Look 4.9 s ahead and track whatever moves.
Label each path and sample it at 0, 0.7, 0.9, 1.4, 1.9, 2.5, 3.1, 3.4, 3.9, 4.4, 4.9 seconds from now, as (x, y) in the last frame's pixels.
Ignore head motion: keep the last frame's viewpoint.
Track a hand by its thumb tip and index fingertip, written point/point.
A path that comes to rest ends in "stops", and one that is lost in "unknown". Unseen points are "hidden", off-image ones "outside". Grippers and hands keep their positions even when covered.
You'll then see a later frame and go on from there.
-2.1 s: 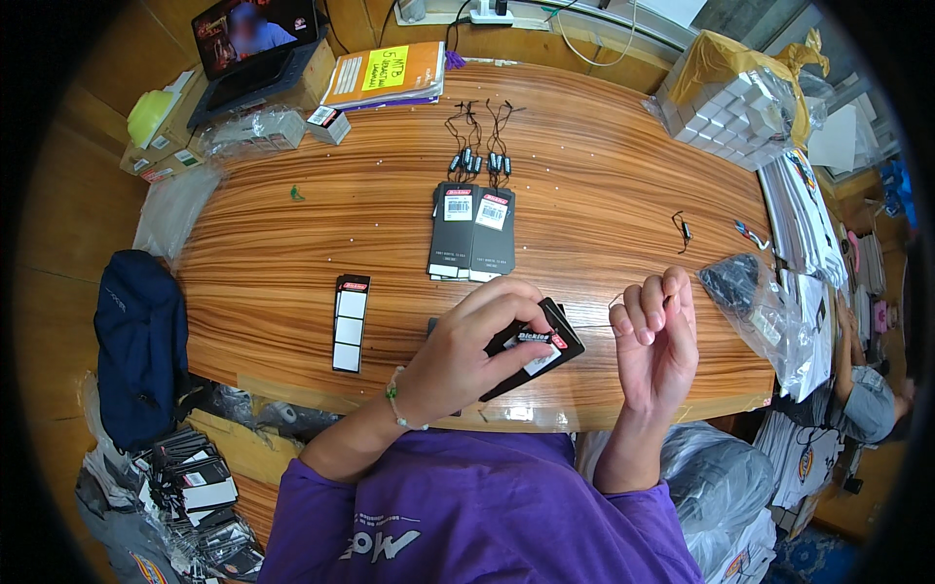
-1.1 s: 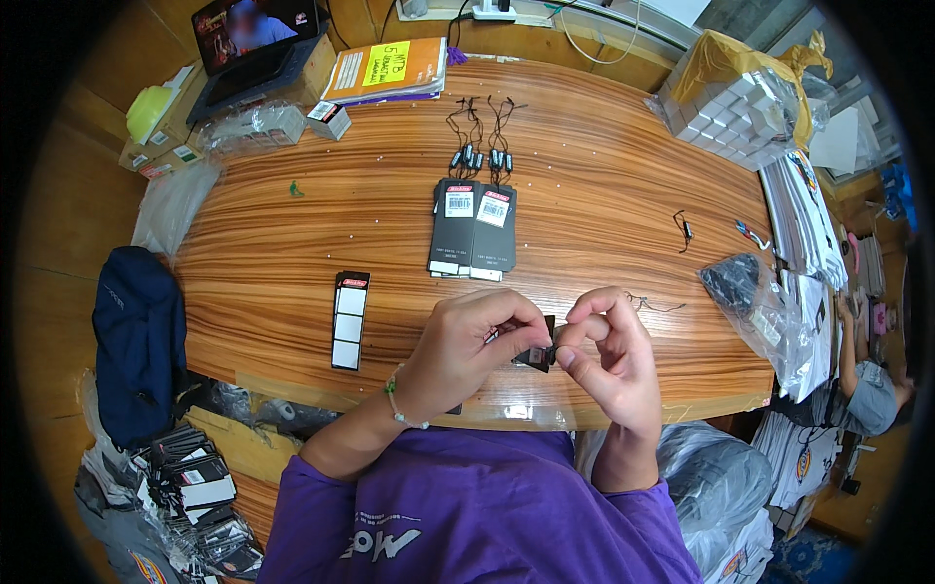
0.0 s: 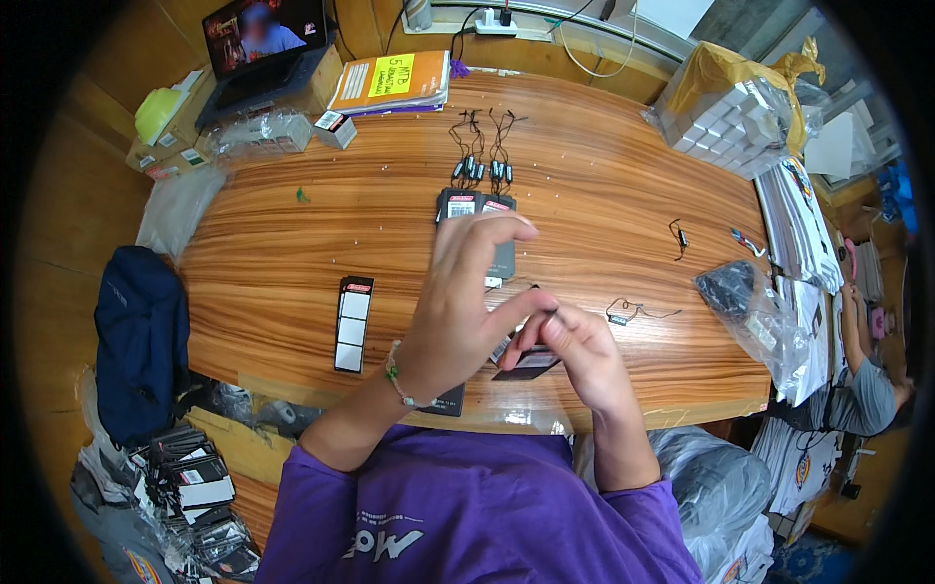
black hang tag set with barcode and cord: (527, 358) (515, 323) (500, 283) (497, 234) stops
black Dickies logo hang tag: (447, 400) (447, 400) (447, 400) (447, 400) (447, 400) (447, 400) (447, 400) (440, 362) (441, 359) (487, 353) (499, 357)
left hand: (539, 278)/(520, 246) (518, 296)/(518, 248) (498, 247)/(509, 220) (493, 207)/(497, 189) (452, 240)/(442, 202) (340, 332)/(324, 299) (445, 369)/(439, 320) (440, 363)/(429, 318) (450, 345)/(446, 322) (466, 339)/(469, 336) (476, 350)/(483, 335)
right hand: (545, 323)/(521, 341) (589, 229)/(549, 235) (589, 173)/(563, 187) (556, 75)/(545, 86) (496, 102)/(491, 115) (515, 95)/(515, 100) (503, 346)/(508, 322) (492, 342)/(507, 329) (510, 347)/(519, 334) (666, 313)/(666, 310) (637, 309)/(642, 308)

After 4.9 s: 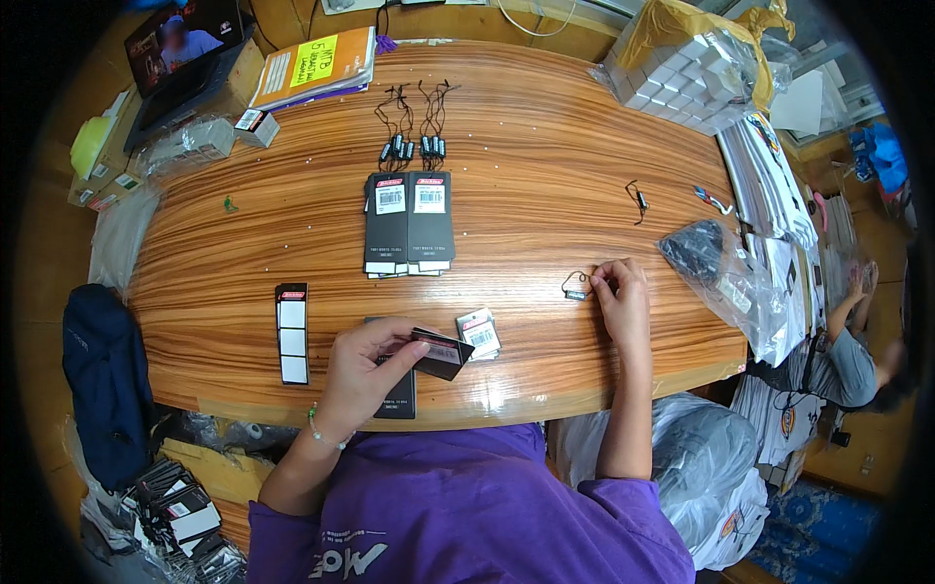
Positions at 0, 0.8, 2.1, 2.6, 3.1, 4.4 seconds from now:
black Dickies logo hang tag: (438, 361) (442, 364) (469, 334) (481, 318) (495, 320) (474, 305)
small barcode tag with red header: (440, 349) (443, 354) (468, 325) (474, 325) hidden hidden
black cord with plastic seal: (576, 293) (591, 276) (557, 313) hidden hidden hidden
left hand: (420, 348)/(426, 331) (422, 351)/(427, 336) (459, 329)/(456, 318) (473, 336)/(467, 327) (480, 346)/(481, 336) (479, 346)/(500, 324)
right hand: (598, 280)/(603, 278) (629, 273)/(628, 270) (491, 328)/(496, 324) (497, 322)/(507, 321) (508, 331)/(518, 328) (518, 336)/(540, 297)

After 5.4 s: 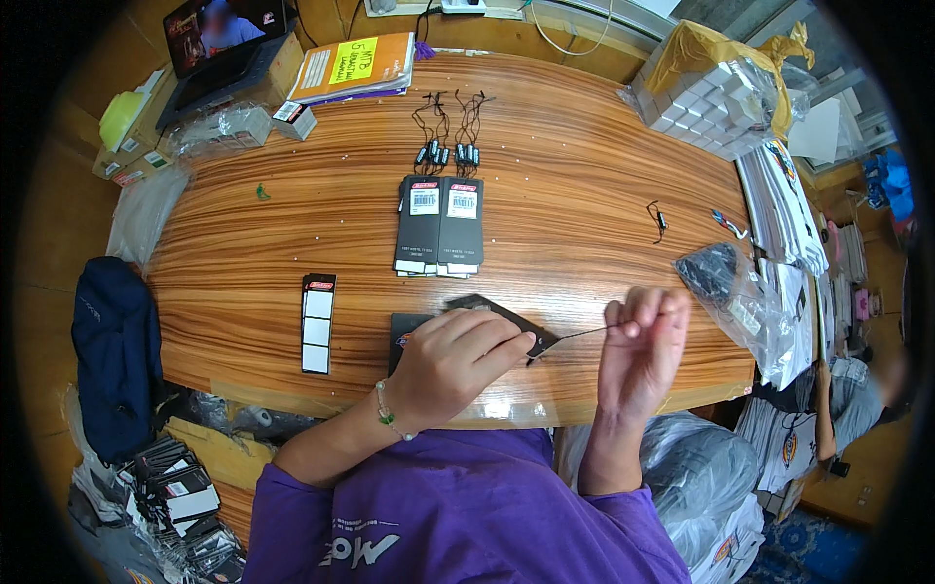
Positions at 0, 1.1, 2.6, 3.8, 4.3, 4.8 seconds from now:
black Dickies logo hang tag: (505, 318) (580, 347) hidden (576, 339) (513, 360) (522, 362)
small barcode tag with red header: hidden hidden hidden (577, 332) (560, 345) (543, 358)
black cord with plastic seal: (562, 339) (607, 355) (563, 337) (548, 324) (549, 321) (549, 341)
long black tag with white panels: (317, 323) (318, 313) (484, 270) hidden hidden hidden
left hand: (512, 360)/(527, 338) (331, 299)/(320, 266) (534, 330)/(559, 315) (547, 337)/(545, 316) (539, 330)/(544, 309) (536, 352)/(548, 333)
right hand: (678, 314)/(668, 308) (665, 326)/(683, 308) (572, 311)/(567, 291) (692, 328)/(682, 315) (571, 328)/(589, 313) (558, 345)/(577, 328)

